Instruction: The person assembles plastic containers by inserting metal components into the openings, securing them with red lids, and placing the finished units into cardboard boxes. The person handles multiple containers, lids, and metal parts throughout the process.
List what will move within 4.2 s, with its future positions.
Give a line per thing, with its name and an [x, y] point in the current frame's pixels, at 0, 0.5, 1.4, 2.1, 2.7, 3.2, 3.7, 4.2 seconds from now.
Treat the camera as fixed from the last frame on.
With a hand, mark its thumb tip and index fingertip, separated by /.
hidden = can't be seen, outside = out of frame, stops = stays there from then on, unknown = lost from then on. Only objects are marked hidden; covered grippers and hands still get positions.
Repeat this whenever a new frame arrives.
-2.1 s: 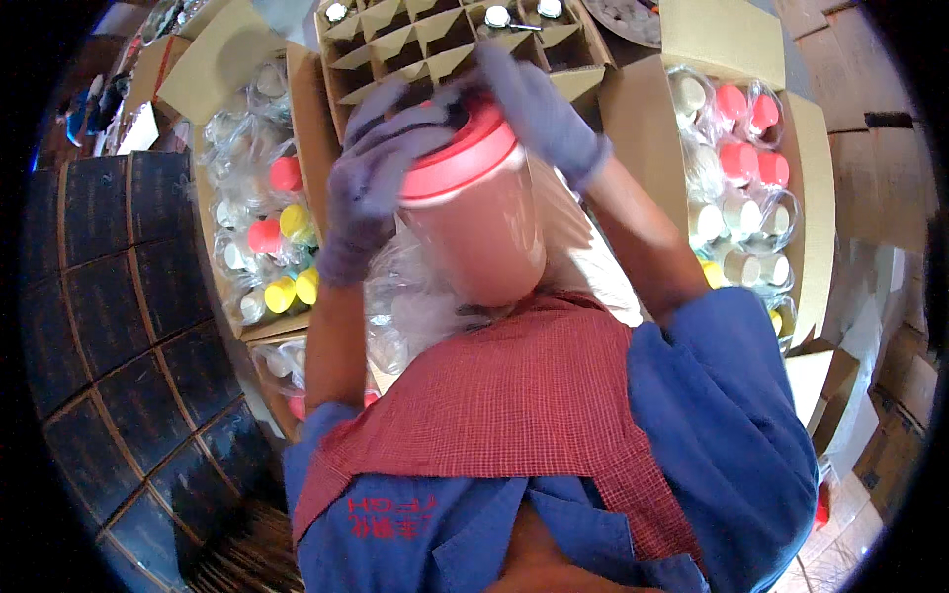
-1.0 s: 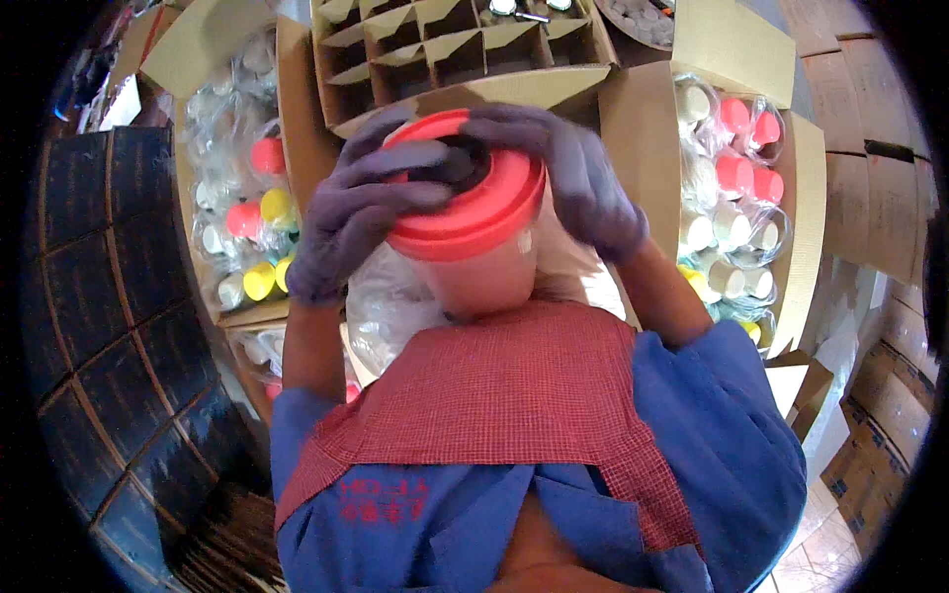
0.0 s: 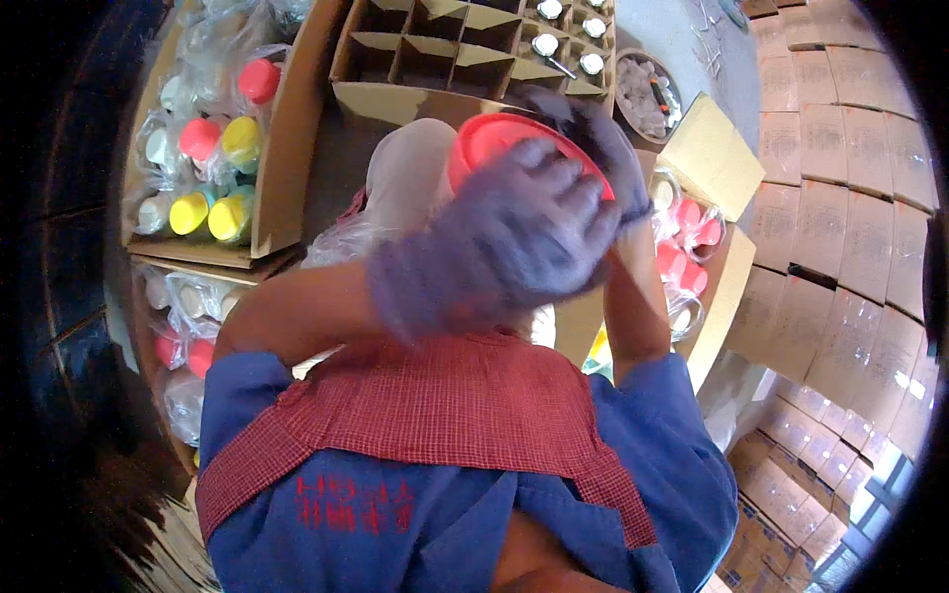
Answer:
pink thermos body: [472, 252] [466, 230] [470, 251] [472, 249] [476, 305] [501, 307] [543, 218] [572, 134]
red round lid with black center: [526, 166] [546, 181] [521, 157] [499, 177] [526, 228] [549, 236] [555, 158] [568, 120]
left hand: [582, 264]/[600, 215] [596, 301]/[623, 254] [554, 179]/[550, 159] [591, 280]/[593, 234] [532, 263]/[562, 238] [570, 312]/[587, 286] [582, 254]/[603, 184] [558, 161]/[547, 111]
right hand: [587, 116]/[537, 108] [579, 129]/[549, 102] [510, 104]/[480, 76] [510, 143]/[475, 122] [513, 146]/[490, 115] [535, 163]/[505, 137] [550, 82]/[537, 73] [577, 82]/[575, 80]

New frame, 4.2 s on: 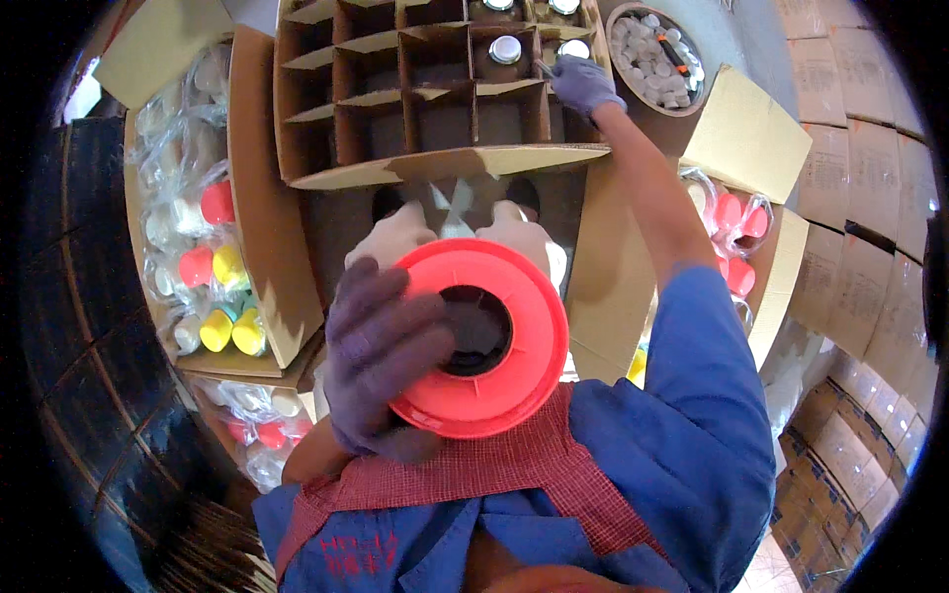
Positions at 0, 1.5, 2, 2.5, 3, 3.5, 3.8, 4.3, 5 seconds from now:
pink thermos body: [472, 363] [464, 469] [462, 461] [462, 497] [457, 458] [446, 453] [486, 436] [458, 457] [456, 460]
red round lid with black center: [467, 335] [487, 413] [465, 408] [477, 457] [485, 386] [527, 416] [585, 397] [547, 434] [545, 443]
thin metal tool: [544, 68] [603, 413] [553, 483] [528, 520] [512, 514] [518, 546] [574, 470] [530, 563] [536, 571]
left hand: [443, 435]/[435, 333] [425, 410]/[435, 357] [374, 428]/[397, 356] [389, 462]/[409, 407] [456, 351]/[481, 314] [462, 365]/[491, 329] [504, 350]/[510, 324] [513, 385]/[525, 359] [515, 394]/[521, 380]
right hand: [561, 78]/[559, 74] [599, 393]/[589, 310] [564, 470]/[543, 432] [529, 471]/[477, 490] [549, 471]/[509, 487] [539, 501]/[518, 501] [578, 444]/[587, 408] [582, 522]/[547, 545] [591, 532]/[557, 551]

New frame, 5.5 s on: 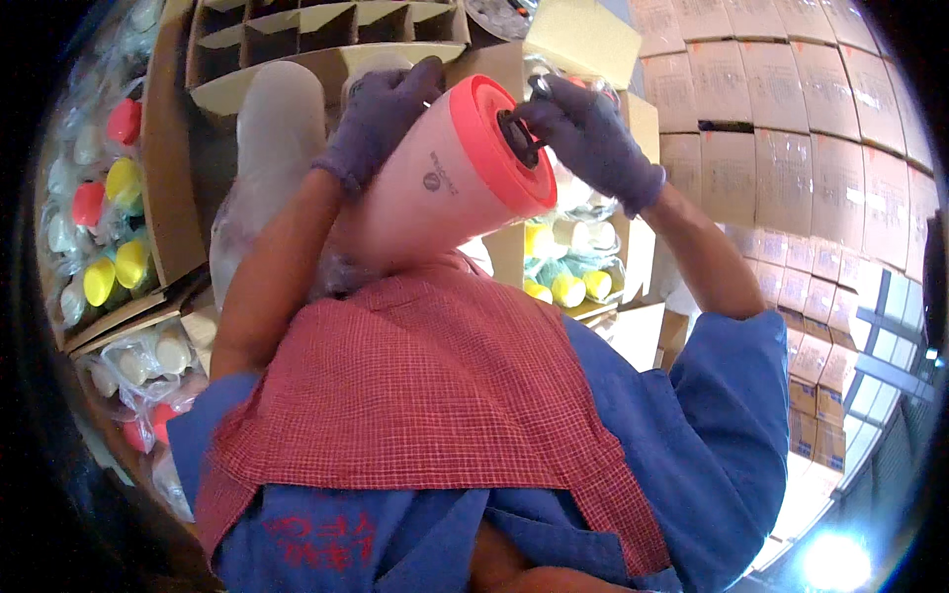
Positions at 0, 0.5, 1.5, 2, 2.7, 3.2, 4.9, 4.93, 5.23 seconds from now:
pink thermos body: [423, 190] [413, 212] [420, 198] [375, 178] [343, 203] [373, 187] stops
red round lid with black center: [507, 142] [500, 173] [500, 158] [382, 103] [395, 107] [369, 83] stops
thin metal tool: [534, 116] [569, 171] [533, 145] outside outside stops
clear plastic bag: [255, 230] [255, 230] [255, 230] [255, 230] [199, 162] [199, 2] [247, 29] [267, 12] [288, 26]
left hand: [434, 72]/[430, 100] [445, 78]/[454, 98] [439, 80]/[434, 99] [185, 87]/[200, 77] [146, 128]/[153, 112] outside outside outside [210, 52]/[219, 50]
right hand: [529, 117]/[526, 114] [574, 172]/[544, 167] [526, 148]/[522, 123] [453, 2]/outside [400, 87]/[342, 58] outside outside [327, 6]/[316, 6] [353, 28]/[342, 12]

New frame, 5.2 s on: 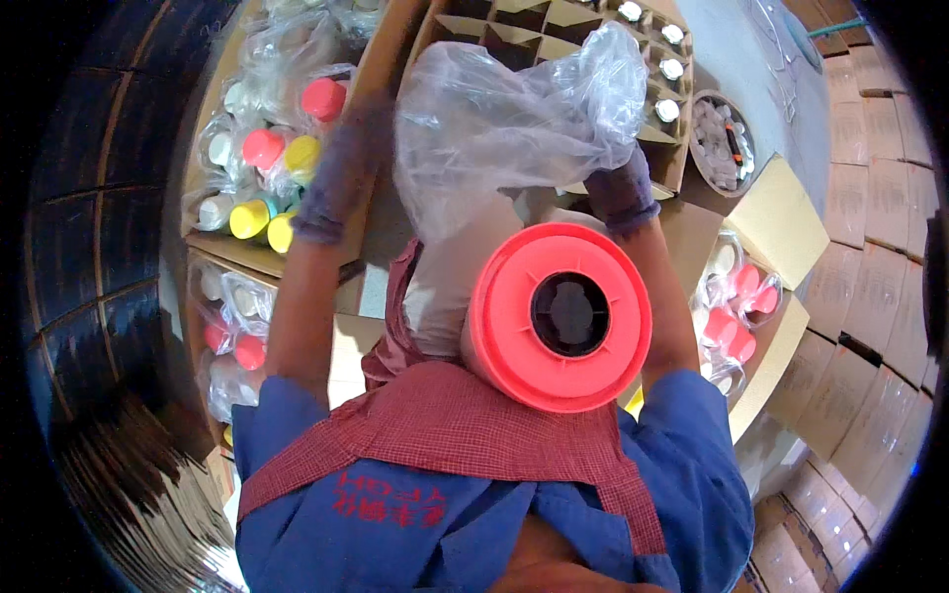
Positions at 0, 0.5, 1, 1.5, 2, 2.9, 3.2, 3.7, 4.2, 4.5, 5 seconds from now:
pink thermos body: [526, 341] [526, 341] [526, 341] [511, 345] [521, 283] [335, 34] [353, 54] stops
red round lid with black center: [564, 316] [564, 316] [564, 316] [537, 304] [557, 205] hidden hidden hidden hidden hidden hidden
clear plastic bag: [512, 119] [537, 136] [566, 180] [581, 266] [540, 244] [340, 19] [354, 38] stops
beige thermos body: hidden hidden hidden hidden hidden [283, 38] [283, 38] [271, 23] [314, 156] [552, 266] [555, 396]
clear plastic bag: hidden hidden hidden hidden hidden [274, 42] [274, 42] [271, 17] [310, 180] [560, 261] [707, 335]
beige round lid with black center: hidden hidden hidden hidden hidden hidden hidden hidden [362, 38] [576, 104] [597, 274]
left hand: [416, 129]/[429, 123] [530, 56]/[527, 53] [521, 134]/[518, 91] [419, 374]/[435, 348] [481, 357]/[442, 258] [324, 6]/outside [354, 45]/[347, 15] [263, 11]/[266, 8] [375, 352]/[396, 335] [407, 437]/[399, 390] [628, 194]/[660, 140]
right hand: [577, 151]/[572, 126] [575, 121]/[585, 109] [636, 217]/[650, 176] [605, 361]/[593, 344] [571, 325]/[556, 287] [324, 67]/[337, 72] [328, 107]/[330, 91] [435, 128]/[438, 127] [431, 70]/[378, 48] [611, 194]/[572, 154] [675, 315]/[682, 271]

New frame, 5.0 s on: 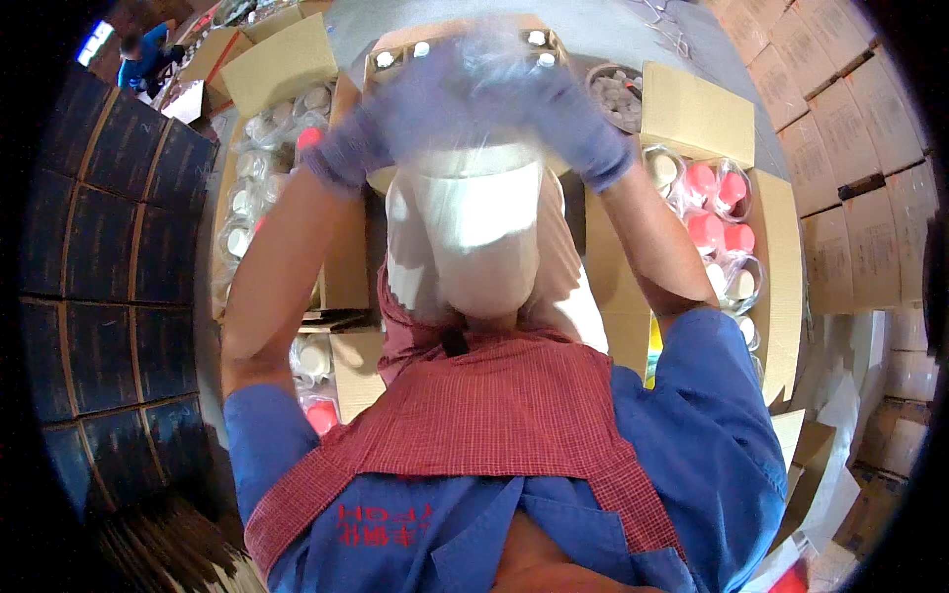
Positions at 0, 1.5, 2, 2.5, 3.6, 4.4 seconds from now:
beige thermos body: [477, 222] [459, 134] [463, 95] [463, 95] [497, 200] [541, 235]
clear plastic bag: [482, 74] [410, 169] hidden hidden [412, 275] [412, 275]
beige round lid with black center: [472, 141] [454, 86] [440, 49] [423, 99] stops
silvered glass thermos liner: [557, 89] [557, 89] [557, 89] [556, 100] [495, 118] hidden
left hand: [432, 72]/[438, 48] [441, 112]/[441, 90] [393, 45]/[415, 47] [408, 103]/[403, 106] [387, 166]/[380, 143] [434, 268]/[413, 217]
right hand: [498, 105]/[491, 88] [505, 89]/[471, 104] [516, 52]/[508, 52] [557, 99]/[560, 79] [506, 132]/[486, 89] [597, 219]/[591, 200]

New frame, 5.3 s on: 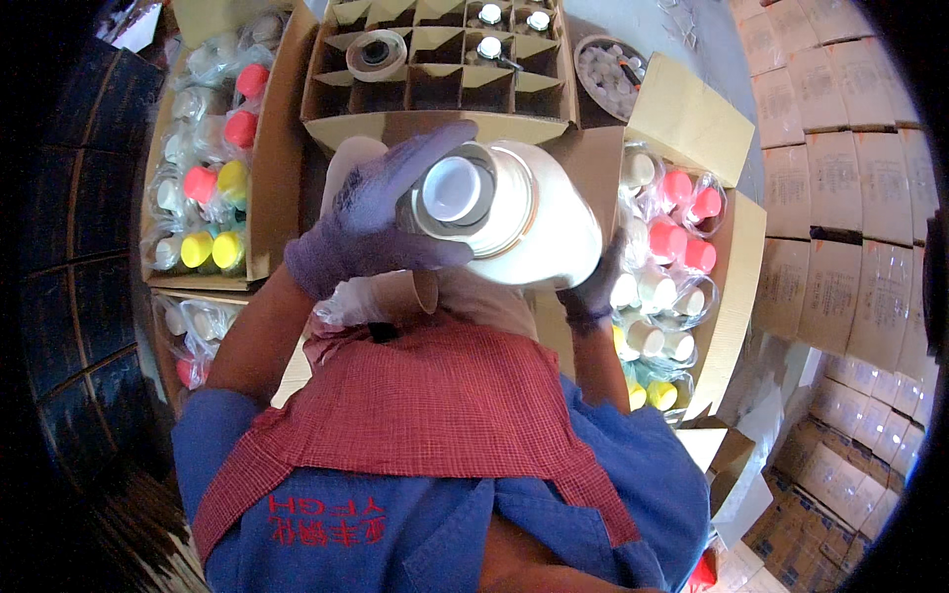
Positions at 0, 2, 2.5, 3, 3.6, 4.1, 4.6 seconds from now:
beige thermos body: [519, 215] [395, 229] [395, 229] [395, 229] [409, 238] [382, 231] [382, 231]
beige round lid with black center: [377, 55] [376, 44] [398, 65] [348, 33] [397, 139] [375, 129] [375, 129]
silvered glass thermos liner: [463, 196] [368, 179] [368, 179] [368, 179] hidden hidden hidden
left hand: [465, 252]/[468, 125] [334, 96]/[346, 64] [322, 102]/[351, 38] [311, 84]/[314, 13] [377, 185]/[383, 121] [287, 130]/[268, 79] [291, 154]/[297, 123]
right hand: [606, 229]/[573, 206] [393, 24]/[371, 31] [405, 52]/[393, 23] [451, 35]/[417, 40] [424, 79]/[403, 88] [559, 29]/[486, 35] [533, 37]/[452, 59]

